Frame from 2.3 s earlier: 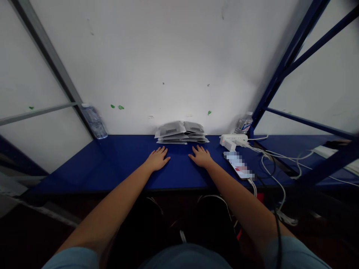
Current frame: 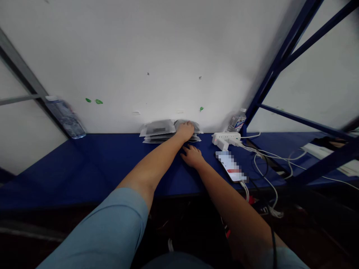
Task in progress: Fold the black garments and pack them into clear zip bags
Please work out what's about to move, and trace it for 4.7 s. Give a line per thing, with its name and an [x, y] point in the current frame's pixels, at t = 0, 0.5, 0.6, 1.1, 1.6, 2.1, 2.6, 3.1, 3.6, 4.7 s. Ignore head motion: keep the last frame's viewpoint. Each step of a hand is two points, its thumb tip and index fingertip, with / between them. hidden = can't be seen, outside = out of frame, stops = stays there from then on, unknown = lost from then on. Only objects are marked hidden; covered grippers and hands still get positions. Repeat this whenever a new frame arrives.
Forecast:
frosted clear zip bag: [191, 126] [195, 137] [184, 142] [162, 150] [159, 150] [156, 149] [156, 149] [157, 149] stops
left hand: [190, 129]/[192, 125] [190, 143]/[196, 134] [178, 147]/[187, 138] [161, 155]/[167, 147] [159, 156]/[165, 147] [171, 159]/[176, 154] [172, 159]/[176, 160] [170, 159]/[174, 159] [151, 160]/[157, 159] [150, 161]/[154, 161]
right hand: [181, 154]/[182, 146] [181, 154]/[182, 145] [182, 154]/[182, 145] [181, 156]/[180, 151] [175, 161]/[174, 159] [175, 160]/[174, 162] [177, 160]/[176, 162] [179, 159]/[179, 161] [182, 157]/[182, 159] [169, 163]/[167, 155]

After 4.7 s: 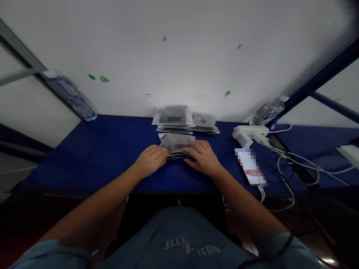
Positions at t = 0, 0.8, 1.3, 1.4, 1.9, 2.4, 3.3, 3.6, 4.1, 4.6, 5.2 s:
frosted clear zip bag: [177, 144] [180, 144] [181, 142] [181, 143] [182, 142] [182, 144] [173, 151] [171, 154] [168, 159] [176, 158] [172, 156]
left hand: [166, 157]/[170, 156] [170, 157]/[171, 156] [168, 155]/[170, 155] [168, 155]/[171, 155] [166, 154]/[168, 154] [165, 154]/[165, 156] [165, 154]/[167, 139] [164, 152]/[169, 142] [162, 145]/[163, 138] [164, 150]/[163, 140] [153, 169]/[164, 150]
right hand: [186, 159]/[183, 150] [176, 157]/[176, 157] [176, 155]/[175, 158] [177, 154]/[175, 158] [180, 152]/[180, 156] [188, 153]/[185, 154] [185, 151]/[181, 144] [180, 156]/[174, 147] [183, 158]/[174, 152] [192, 152]/[187, 146] [183, 158]/[179, 148]

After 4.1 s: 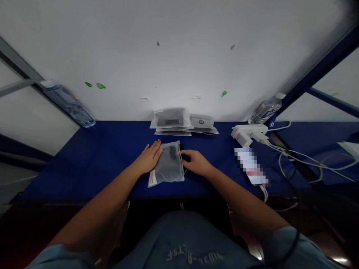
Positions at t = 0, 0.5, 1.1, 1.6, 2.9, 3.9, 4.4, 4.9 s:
frosted clear zip bag: [167, 163] [173, 160] [170, 159] [167, 156] [163, 156] [167, 159] [148, 158] [138, 156]
black garment: [171, 160] [179, 156] [178, 158] [178, 155] [178, 151] [187, 157] [182, 156] [178, 155]
left hand: [161, 149]/[162, 141] [164, 154]/[162, 143] [152, 173]/[163, 154] [151, 173]/[158, 150] [153, 169]/[153, 151] [144, 171]/[155, 150] [130, 177]/[135, 159] [161, 162]/[160, 148]
right hand: [182, 161]/[173, 156] [191, 155]/[186, 148] [182, 161]/[178, 151] [183, 163]/[186, 149] [180, 166]/[177, 165] [194, 151]/[188, 148] [195, 153]/[191, 148] [178, 166]/[176, 149]

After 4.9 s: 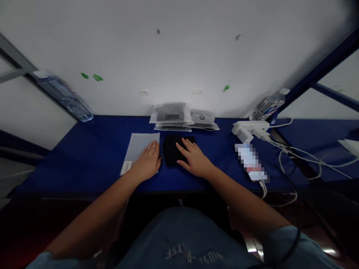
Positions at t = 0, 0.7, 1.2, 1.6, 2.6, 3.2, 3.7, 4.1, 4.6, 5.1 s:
black garment: [178, 150] [167, 149] [165, 148] [179, 149] [172, 146] [173, 146] [178, 144] stops
left hand: [161, 157]/[160, 143] [152, 151]/[154, 141] [157, 156]/[156, 140] [156, 158]/[159, 143] [152, 154]/[148, 140] [167, 158]/[166, 142] [167, 154]/[165, 141] [168, 154]/[166, 140] [165, 138]/[169, 132] unknown
right hand: [178, 161]/[176, 144] [155, 166]/[160, 142] [171, 148]/[163, 137] [203, 159]/[202, 139] [193, 154]/[193, 149] [203, 147]/[199, 135] [207, 149]/[205, 136] [201, 151]/[204, 140] [194, 137]/[197, 134] [196, 137]/[195, 136]

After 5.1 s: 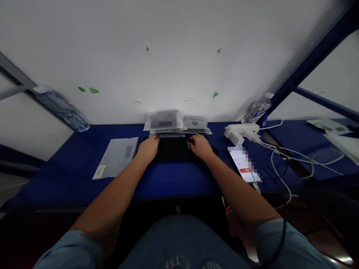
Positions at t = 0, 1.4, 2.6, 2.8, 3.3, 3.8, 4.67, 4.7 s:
black garment: [174, 149] [175, 169] stops
frosted clear zip bag: [164, 120] [164, 120] [164, 120] [164, 120] [164, 120] [165, 120] [165, 132] [165, 137]
right hand: [190, 143]/[189, 141] [186, 155]/[186, 144] [186, 160]/[188, 147] unknown

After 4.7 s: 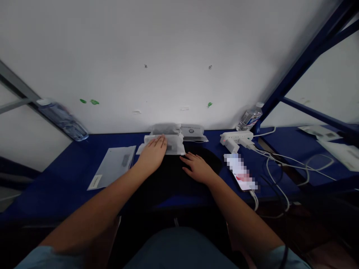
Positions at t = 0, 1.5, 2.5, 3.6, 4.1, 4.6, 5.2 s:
frosted clear zip bag: [162, 145] [161, 158] [167, 157] [169, 158] [172, 160] [173, 163] [157, 163]
left hand: [160, 149]/[166, 139] [181, 166]/[184, 157] [155, 167]/[160, 158] [153, 170]/[159, 160] [172, 182]/[181, 172] [152, 172]/[165, 157] [134, 171]/[146, 156]
right hand: [184, 168]/[179, 158] [186, 165]/[184, 169] [187, 161]/[185, 164] [195, 161]/[188, 157] [181, 175]/[174, 168] [182, 166]/[169, 162] [186, 168]/[167, 169]

